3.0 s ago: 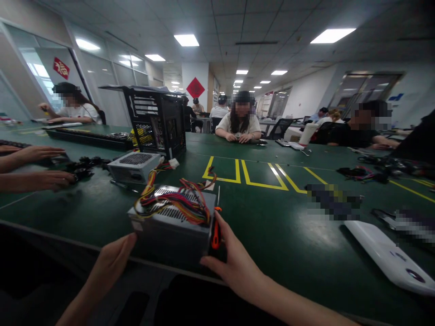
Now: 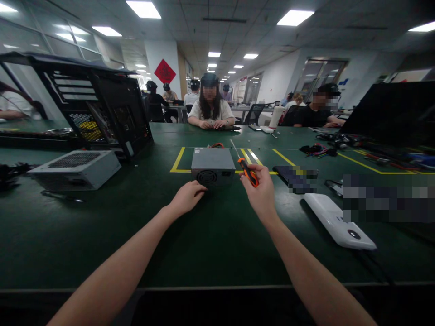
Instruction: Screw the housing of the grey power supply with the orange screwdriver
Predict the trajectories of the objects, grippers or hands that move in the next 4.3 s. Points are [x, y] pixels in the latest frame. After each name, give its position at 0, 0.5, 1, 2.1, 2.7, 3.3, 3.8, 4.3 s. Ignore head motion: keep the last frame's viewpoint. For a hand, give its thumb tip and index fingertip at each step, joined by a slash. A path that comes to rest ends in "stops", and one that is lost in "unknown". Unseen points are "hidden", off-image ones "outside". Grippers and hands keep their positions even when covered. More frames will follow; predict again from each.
orange and black screwdriver: [247, 172] [246, 174] [244, 180] [253, 194] [250, 192] [228, 194] [214, 205] [205, 220]
left hand: [203, 192]/[208, 190] [217, 198]/[217, 197] [210, 195]/[211, 195] [215, 201]/[217, 201] [212, 200]/[215, 201] [198, 184]/[198, 183] [191, 176]/[191, 170] [193, 175]/[193, 177]
right hand: [243, 176]/[248, 167] [241, 175]/[249, 165] [239, 180]/[245, 172] [244, 194]/[256, 179] [243, 193]/[252, 180] [222, 195]/[228, 190] [210, 204]/[211, 198] [201, 211]/[200, 210]

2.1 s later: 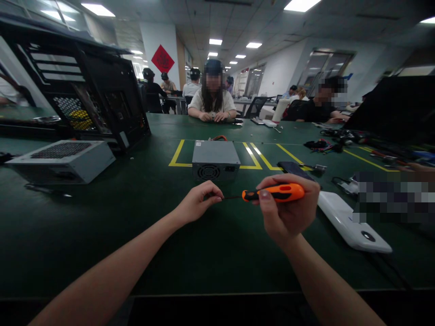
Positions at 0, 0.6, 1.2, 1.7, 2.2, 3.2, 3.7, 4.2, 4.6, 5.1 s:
orange and black screwdriver: [272, 194] [266, 191] [237, 192] [219, 204] [210, 221] [209, 226] [210, 224] [210, 225] [218, 222] [219, 221]
left hand: [220, 199]/[222, 199] [217, 198]/[219, 199] [201, 179]/[201, 178] [193, 170]/[193, 163] [195, 169]/[195, 172] [198, 174]/[199, 176] [197, 170]/[203, 174] [199, 173]/[201, 174] [196, 177]/[196, 178] [198, 174]/[199, 175]
right hand: [259, 193]/[276, 176] [256, 191]/[270, 177] [230, 193]/[237, 187] [215, 202]/[215, 195] [205, 210]/[203, 209] [206, 212]/[202, 213] [206, 209]/[203, 210] [207, 211]/[202, 212] [212, 209]/[205, 211] [213, 206]/[207, 209]

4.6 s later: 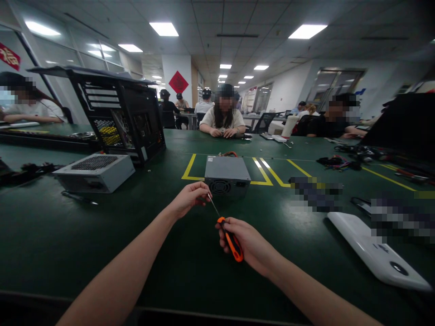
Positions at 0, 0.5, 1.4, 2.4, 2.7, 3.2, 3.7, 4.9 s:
orange and black screwdriver: [230, 238] [230, 237] [235, 232] [239, 225] [239, 224] [252, 210] [254, 208] [249, 201]
left hand: [209, 192]/[209, 193] [211, 189]/[211, 190] [212, 190]/[217, 192] [216, 193]/[218, 192] [216, 193]/[218, 192] [219, 195]/[223, 182] stops
right hand: [223, 224]/[217, 226] [225, 221]/[218, 224] [233, 216]/[229, 215] [239, 211]/[235, 209] [239, 210]/[234, 209] [249, 213]/[253, 202] [250, 208]/[251, 204] [249, 213]/[241, 205]

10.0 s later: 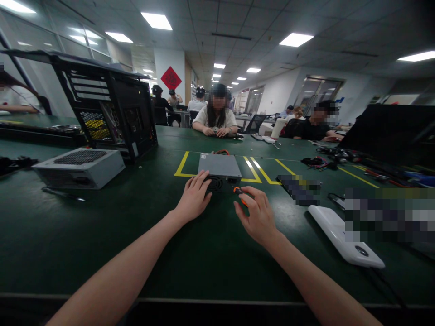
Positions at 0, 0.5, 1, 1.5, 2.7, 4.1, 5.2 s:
orange and black screwdriver: [241, 194] [241, 193] [240, 194] [241, 194] [240, 205] [239, 193] [239, 193]
right hand: [240, 204]/[237, 196] [242, 204]/[238, 196] [240, 204]/[237, 196] [242, 205]/[239, 195] [237, 211]/[235, 207] [238, 206]/[235, 200] [239, 204]/[235, 195]

